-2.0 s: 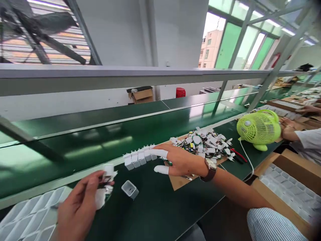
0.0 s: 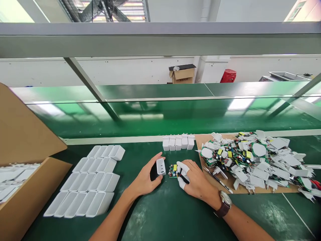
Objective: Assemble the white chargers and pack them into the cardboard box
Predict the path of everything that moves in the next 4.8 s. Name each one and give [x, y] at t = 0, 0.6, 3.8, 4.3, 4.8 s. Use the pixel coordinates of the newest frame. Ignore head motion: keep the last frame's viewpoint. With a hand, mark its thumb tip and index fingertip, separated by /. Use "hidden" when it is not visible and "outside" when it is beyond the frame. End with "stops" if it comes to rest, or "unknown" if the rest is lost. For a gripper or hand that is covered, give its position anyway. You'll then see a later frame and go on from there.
white charger shell: [160, 167] [164, 170] hidden hidden [167, 184]
circuit board with white plug cap: [175, 171] [175, 172] hidden hidden [164, 171]

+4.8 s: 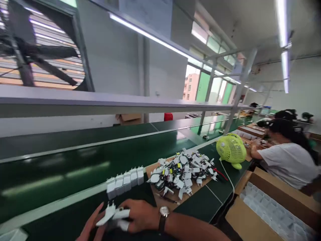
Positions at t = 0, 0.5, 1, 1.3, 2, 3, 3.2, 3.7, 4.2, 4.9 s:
white charger shell: [111, 221] [112, 212] [113, 211] [112, 213] [114, 212] [117, 206] [115, 209] [119, 213] [121, 213] [103, 189]
circuit board with white plug cap: [109, 212] [108, 212] [107, 212] [105, 218] [106, 215] hidden hidden [119, 213] [119, 212] hidden
right hand: [117, 229]/[113, 221] [120, 216]/[111, 211] [124, 216]/[111, 214] [121, 217]/[111, 213] [120, 217]/[113, 211] [122, 200]/[113, 212] [121, 203]/[118, 207] [114, 233]/[117, 201] [116, 233]/[117, 200] [121, 228]/[118, 202]

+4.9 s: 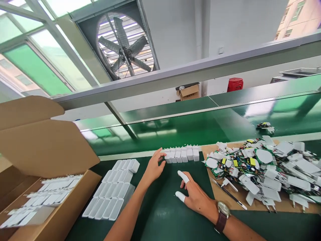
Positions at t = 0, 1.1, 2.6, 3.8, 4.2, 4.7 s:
white charger shell: [133, 165] [171, 187] [168, 180] [170, 179] stops
circuit board with white plug cap: hidden [218, 153] [181, 175] [175, 177] stops
left hand: [163, 160]/[164, 155] [174, 194]/[174, 183] [171, 185]/[166, 168] [171, 184]/[171, 169] stops
right hand: [181, 194]/[178, 172] [220, 160]/[212, 154] [183, 188]/[178, 171] [183, 187]/[173, 169] stops

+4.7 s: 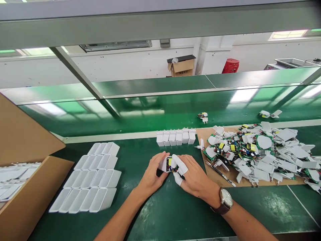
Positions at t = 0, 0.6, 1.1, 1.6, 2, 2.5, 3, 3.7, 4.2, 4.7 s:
white charger shell: [166, 164] [167, 166] [171, 166] [169, 167] [168, 165] [170, 168] [173, 167] [171, 169] [156, 139] [156, 139]
circuit board with white plug cap: [173, 163] [167, 159] [168, 163] [166, 164] [165, 162] [169, 163] [173, 164] [170, 165] hidden hidden
circuit board with white plug cap: [203, 117] [203, 117] [203, 117] [203, 117] [203, 117] [203, 117] [203, 117] [203, 117] [203, 117] [143, 117]
left hand: [167, 169]/[166, 153] [161, 164]/[163, 149] [159, 164]/[156, 147] [167, 170]/[166, 159] [162, 168]/[163, 164] [173, 177]/[164, 160] [169, 170]/[174, 167] [169, 175]/[167, 173] [151, 138]/[151, 137] [146, 118]/[143, 116]
right hand: [180, 172]/[171, 156] [177, 169]/[170, 159] [175, 169]/[167, 164] [175, 170]/[169, 164] [174, 170]/[168, 167] [173, 163]/[166, 167] [172, 173]/[175, 154] [171, 180]/[171, 154] [174, 180]/[170, 160] [176, 178]/[170, 163]

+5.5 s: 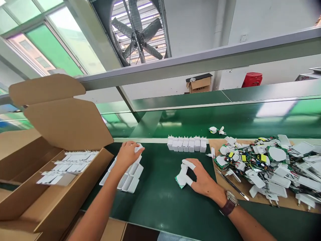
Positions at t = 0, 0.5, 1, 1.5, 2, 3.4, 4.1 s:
circuit board with white plug cap: [182, 177] [184, 178] [192, 167] [201, 174] [206, 177] [183, 157] [177, 155]
white charger shell: [138, 148] [161, 153] [178, 174] [178, 174] [178, 174] [178, 169] [177, 165]
circuit board with white plug cap: [217, 131] [217, 131] [217, 131] [207, 132] [229, 143] hidden hidden
left hand: [148, 150]/[145, 149] [159, 153]/[156, 157] [186, 145]/[183, 147] [205, 134]/[204, 131] [227, 148]/[223, 143] [181, 177]/[177, 155] [177, 169]/[179, 156]
right hand: [188, 174]/[183, 162] [181, 190]/[182, 183] [187, 177]/[191, 172] [187, 183]/[191, 177] [186, 182]/[192, 175] [196, 169]/[189, 155] [191, 172]/[185, 158]

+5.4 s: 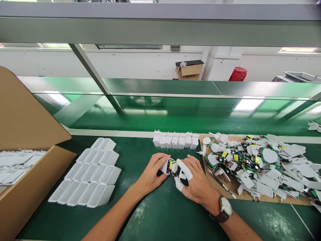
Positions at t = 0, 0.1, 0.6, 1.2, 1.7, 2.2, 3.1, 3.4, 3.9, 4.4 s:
circuit board with white plug cap: [174, 167] [173, 167] [173, 167] [172, 167] [172, 167] [172, 167] [165, 162] [168, 165] [166, 168] [164, 166]
white charger shell: [166, 167] [166, 167] [166, 167] [166, 166] [166, 166] [166, 166] [170, 169] stops
left hand: [167, 170]/[171, 157] [167, 170]/[171, 157] [167, 170]/[170, 157] [168, 170]/[170, 157] [168, 170]/[170, 156] [168, 170]/[170, 157] [165, 168]/[165, 151] [168, 173]/[160, 150] [163, 167]/[167, 162] [163, 165]/[165, 162]
right hand: [182, 176]/[176, 159] [182, 176]/[175, 160] [182, 175]/[176, 160] [182, 174]/[176, 158] [181, 173]/[175, 158] [181, 174]/[175, 159] [174, 177]/[169, 167] [176, 175]/[169, 167] [175, 176]/[169, 170] [174, 177]/[168, 169]

